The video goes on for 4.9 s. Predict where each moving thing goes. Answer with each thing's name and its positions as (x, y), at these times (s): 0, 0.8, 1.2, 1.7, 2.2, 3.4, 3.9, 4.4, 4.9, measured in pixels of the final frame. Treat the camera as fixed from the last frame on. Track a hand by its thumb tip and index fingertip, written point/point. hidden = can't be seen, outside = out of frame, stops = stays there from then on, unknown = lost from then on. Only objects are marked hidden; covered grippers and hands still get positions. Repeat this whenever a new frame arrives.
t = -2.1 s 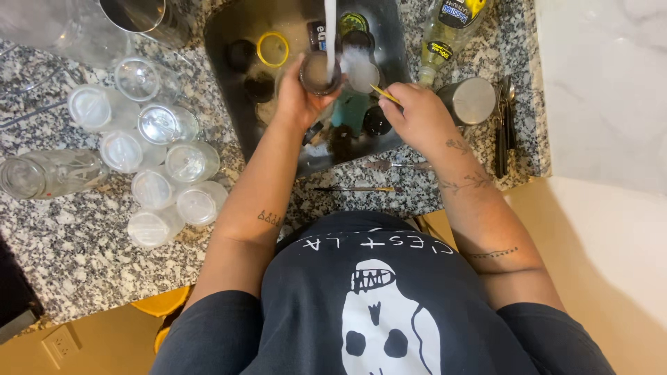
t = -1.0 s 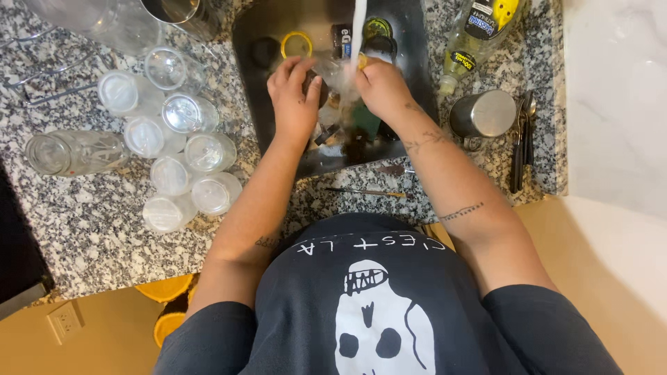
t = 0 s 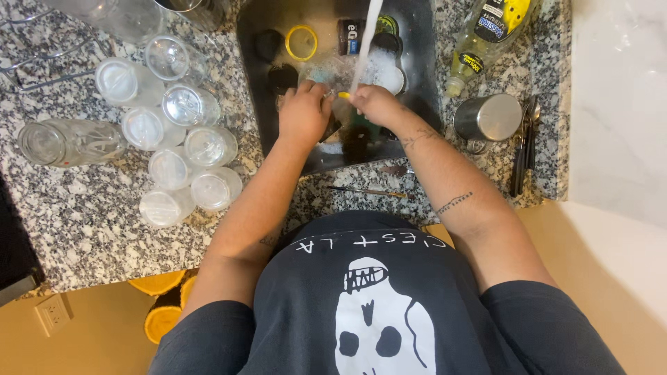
small brown jar with eQ label: hidden hidden (347, 92) (355, 91) (334, 90) (345, 127) (322, 128) (332, 131) (336, 135)
thin yellow plastic spatula: (367, 105) (402, 60) (405, 12) hidden hidden (388, 110) (391, 105) (390, 117) (390, 123)
left hand: (330, 101)/(324, 94) (352, 87)/(345, 90) (332, 70)/(347, 80) (342, 74)/(368, 82) (339, 85)/(325, 70) (345, 134)/(332, 103) (338, 145)/(308, 119) (354, 148)/(321, 113) (361, 153)/(324, 113)
right hand: (350, 95)/(352, 109) (388, 51)/(385, 58) (388, 13)/(385, 15) outside/(389, 3) unknown

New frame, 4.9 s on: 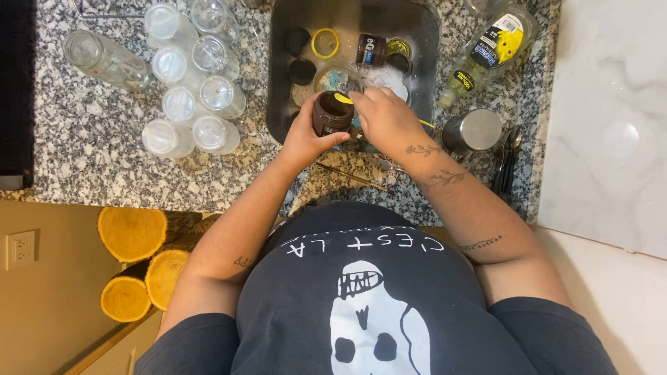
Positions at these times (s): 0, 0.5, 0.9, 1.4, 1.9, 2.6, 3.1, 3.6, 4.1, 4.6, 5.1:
thin yellow plastic spatula: (381, 111) (374, 114) (371, 115) (368, 117) (362, 114) (367, 104) (371, 105) (372, 110) (373, 108) (373, 100) (387, 92)
left hand: (351, 134)/(326, 93) (349, 137)/(325, 89) (349, 136)/(323, 87) (348, 137)/(323, 91) (345, 133)/(320, 89) (334, 139)/(320, 93) (344, 131)/(323, 91) (345, 132)/(324, 93) (341, 142)/(324, 101) (334, 141)/(322, 98) (335, 131)/(321, 92)
right hand: (361, 107)/(351, 98) (365, 113)/(347, 100) (361, 113)/(343, 103) (358, 115)/(339, 104) (350, 112)/(332, 99) (350, 100)/(334, 97) (356, 98)/(342, 93) (350, 108)/(334, 97) (348, 107)/(342, 103) (352, 107)/(345, 105) (354, 98)/(354, 91)

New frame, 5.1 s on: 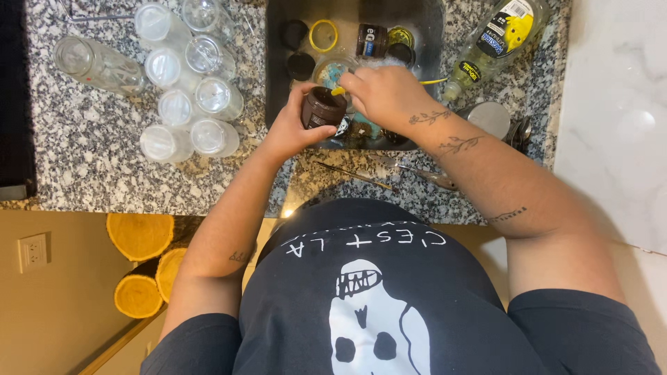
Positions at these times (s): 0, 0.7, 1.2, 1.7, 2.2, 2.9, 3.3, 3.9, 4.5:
small brown jar with eQ label: (323, 110) (329, 118) (336, 120) (327, 109) (323, 124) (313, 124) (311, 125) (309, 120) (297, 107)
thin yellow plastic spatula: (389, 86) (384, 75) (389, 86) (387, 93) (381, 117) (367, 131) (356, 141) (355, 133) (393, 117)
left hand: (335, 130)/(319, 89) (339, 129)/(333, 98) (349, 137)/(339, 93) (341, 128)/(318, 88) (336, 143)/(322, 97) (326, 143)/(308, 97) (328, 148)/(310, 101) (329, 146)/(307, 94) (274, 102)/(312, 94)
right hand: (354, 94)/(354, 87) (349, 101)/(346, 101) (355, 105)/(351, 105) (356, 91)/(359, 95) (364, 111)/(355, 102) (357, 130)/(341, 110) (345, 135)/(335, 115) (353, 133)/(341, 119) (386, 105)/(366, 108)

